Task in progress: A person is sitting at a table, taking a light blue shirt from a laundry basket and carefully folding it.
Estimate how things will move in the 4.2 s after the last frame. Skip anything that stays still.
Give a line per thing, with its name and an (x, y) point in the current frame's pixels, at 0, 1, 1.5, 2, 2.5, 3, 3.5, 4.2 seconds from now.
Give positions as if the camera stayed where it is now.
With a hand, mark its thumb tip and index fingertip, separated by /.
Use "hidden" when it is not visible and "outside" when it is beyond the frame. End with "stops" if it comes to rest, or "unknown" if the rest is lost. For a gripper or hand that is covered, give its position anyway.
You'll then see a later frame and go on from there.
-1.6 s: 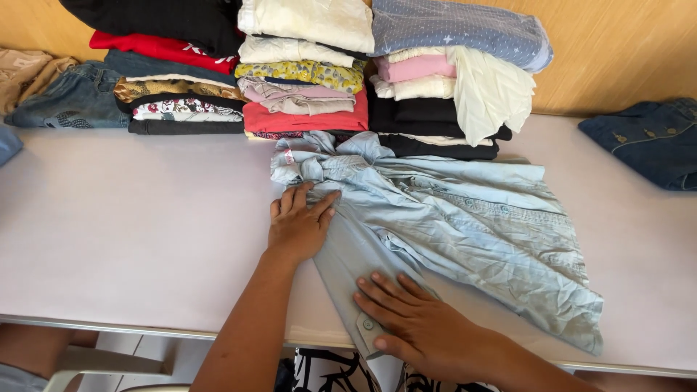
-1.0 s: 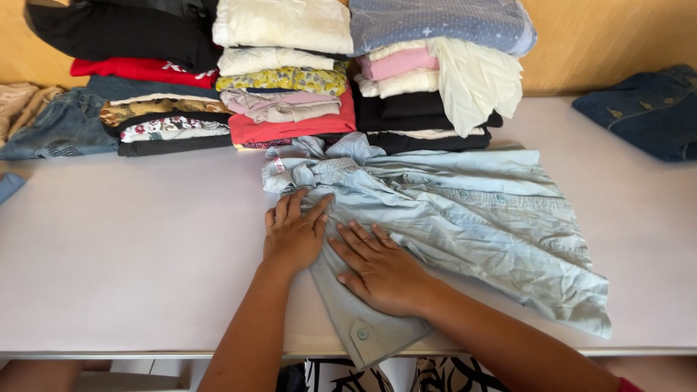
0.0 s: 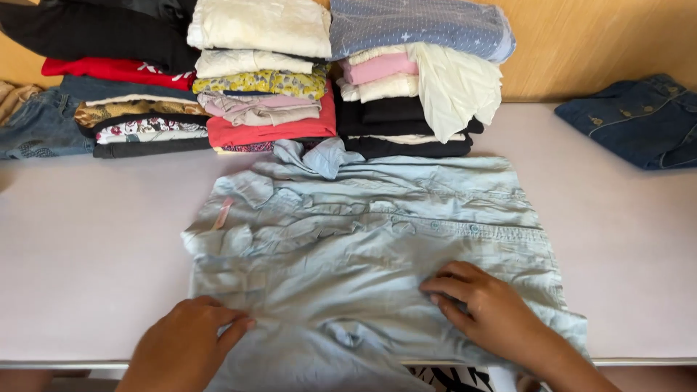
light blue button-up shirt: (381, 267) (370, 288) (378, 288) (379, 290) (374, 285) (374, 282) (374, 281) (379, 277)
left hand: (255, 322)/(253, 307) (316, 292)/(317, 264) (339, 237)/(336, 216) (345, 233)/(339, 210) (314, 203)/(301, 188) (314, 201)/(302, 191) (312, 203)/(302, 185) (310, 202)/(297, 186)
right hand: (439, 298)/(423, 280) (439, 271)/(419, 249) (342, 238)/(336, 212) (442, 215)/(440, 194) (441, 216)/(441, 195) (324, 211)/(307, 199) (402, 165)/(406, 147) (401, 213)/(389, 193)

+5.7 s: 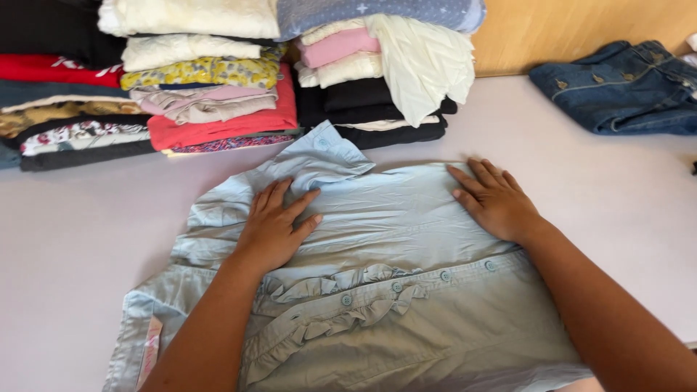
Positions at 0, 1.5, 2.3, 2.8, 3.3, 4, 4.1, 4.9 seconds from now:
light blue button-up shirt: (354, 283) (320, 161) (326, 273) (305, 258) (307, 235) (311, 265) (315, 280) (304, 292)
left hand: (318, 217)/(315, 193) outside (325, 201)/(327, 200) (316, 196)/(328, 197) (308, 183)/(320, 179) (297, 200)/(309, 197) (295, 201)/(304, 201) (279, 189)/(270, 165)

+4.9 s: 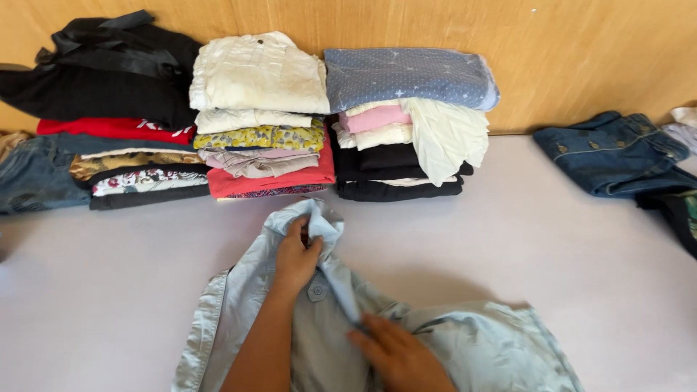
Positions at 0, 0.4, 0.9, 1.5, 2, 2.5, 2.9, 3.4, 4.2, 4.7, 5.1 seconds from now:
light blue button-up shirt: (343, 338) (353, 334) (357, 334) (359, 344) (384, 289) (390, 298) (383, 305) stops
left hand: (320, 241)/(311, 218) (279, 225)/(280, 213) (268, 223)/(276, 215) (262, 229)/(272, 231) (288, 229)/(270, 217) (329, 250)/(287, 232) (347, 242)/(338, 247) (420, 264)/(409, 236) (415, 262)/(405, 236) (415, 262)/(404, 235) (420, 274)/(400, 239)
right hand: (369, 366)/(354, 337) (452, 323)/(437, 290) (434, 339)/(425, 319) (454, 317)/(447, 314) (464, 214)/(459, 203) (438, 249)/(435, 229) (445, 259)/(449, 240) (491, 225)/(487, 210) (464, 221)/(458, 218) (459, 225)/(455, 219) (480, 211)/(493, 181)

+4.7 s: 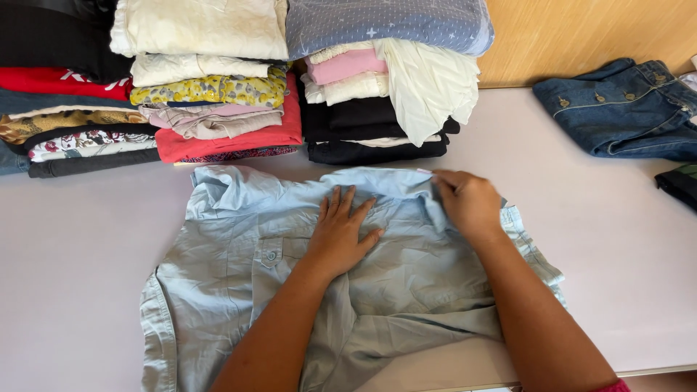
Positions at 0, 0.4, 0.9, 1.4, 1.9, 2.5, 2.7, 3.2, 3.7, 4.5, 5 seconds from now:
light blue button-up shirt: (346, 274) (347, 275) (346, 271) (345, 268) (344, 277) (356, 289) (365, 293) (357, 296) (359, 298) (365, 274) (351, 287)
left hand: (382, 231)/(373, 201) (387, 244)/(368, 205) (347, 213)/(324, 186) unknown
right hand: (436, 189)/(431, 183) (458, 173)/(474, 138) (374, 228)/(375, 197) (455, 194)/(471, 187) (474, 197)/(479, 189) (430, 296)/(430, 253) (423, 266)/(433, 243) (403, 297)/(414, 253) (391, 233)/(388, 206) (270, 160)/(285, 163) (280, 178)/(259, 154)

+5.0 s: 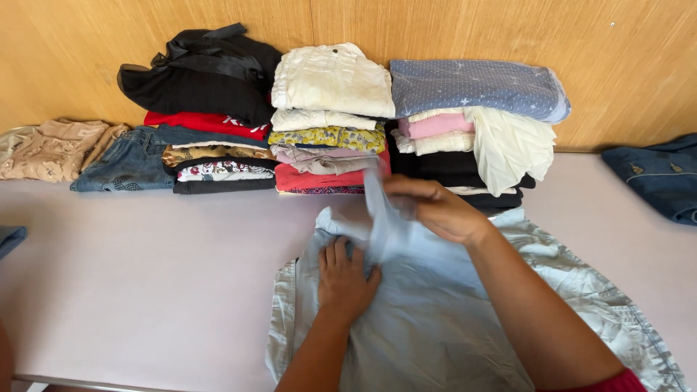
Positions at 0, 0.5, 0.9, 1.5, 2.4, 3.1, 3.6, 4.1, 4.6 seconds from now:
light blue button-up shirt: (446, 310) (442, 316) (429, 306) (431, 308) (438, 321) (460, 314) stops
left hand: (369, 273)/(357, 246) (338, 267)/(334, 242) (351, 256)/(347, 227) (341, 255)/(345, 230) unknown
right hand: (400, 206)/(386, 185) (477, 253)/(469, 230) (511, 234)/(512, 217) (511, 229)/(511, 217) (494, 225)/(496, 226) (445, 257)/(453, 235) (439, 267)/(441, 244) (438, 276)/(442, 247) (447, 275)/(442, 247)

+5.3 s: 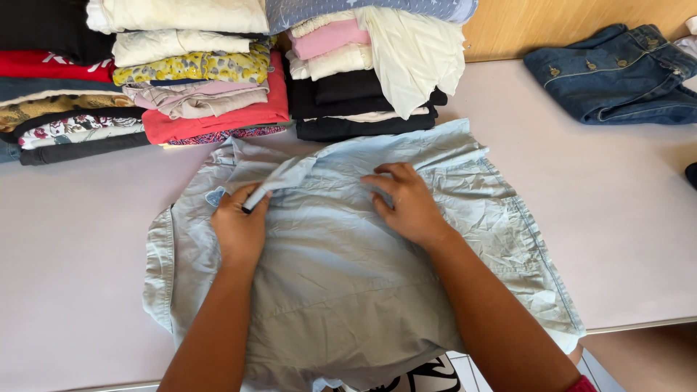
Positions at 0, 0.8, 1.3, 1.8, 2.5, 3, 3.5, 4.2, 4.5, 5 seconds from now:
light blue button-up shirt: (359, 253) (358, 266) (349, 266) (344, 279) (353, 278) (349, 271) (344, 275) (356, 273) (351, 274) (364, 280)
left hand: (269, 196)/(253, 173) (233, 217)/(237, 209) (229, 215)/(234, 210) (227, 228)/(230, 220) (262, 309)/(263, 287) (344, 238)/(347, 220) (334, 236)/(342, 228) (332, 234)/(350, 219) (333, 237)/(356, 224) (345, 240)/(345, 222)
right hand: (376, 195)/(366, 178) (409, 156)/(391, 143) (416, 148)/(413, 137) (458, 196)/(451, 177) (480, 199)/(460, 185) (479, 198)/(471, 187) (492, 188)/(487, 196) (533, 186)/(510, 182) (525, 183)/(497, 172) (318, 215)/(316, 192)

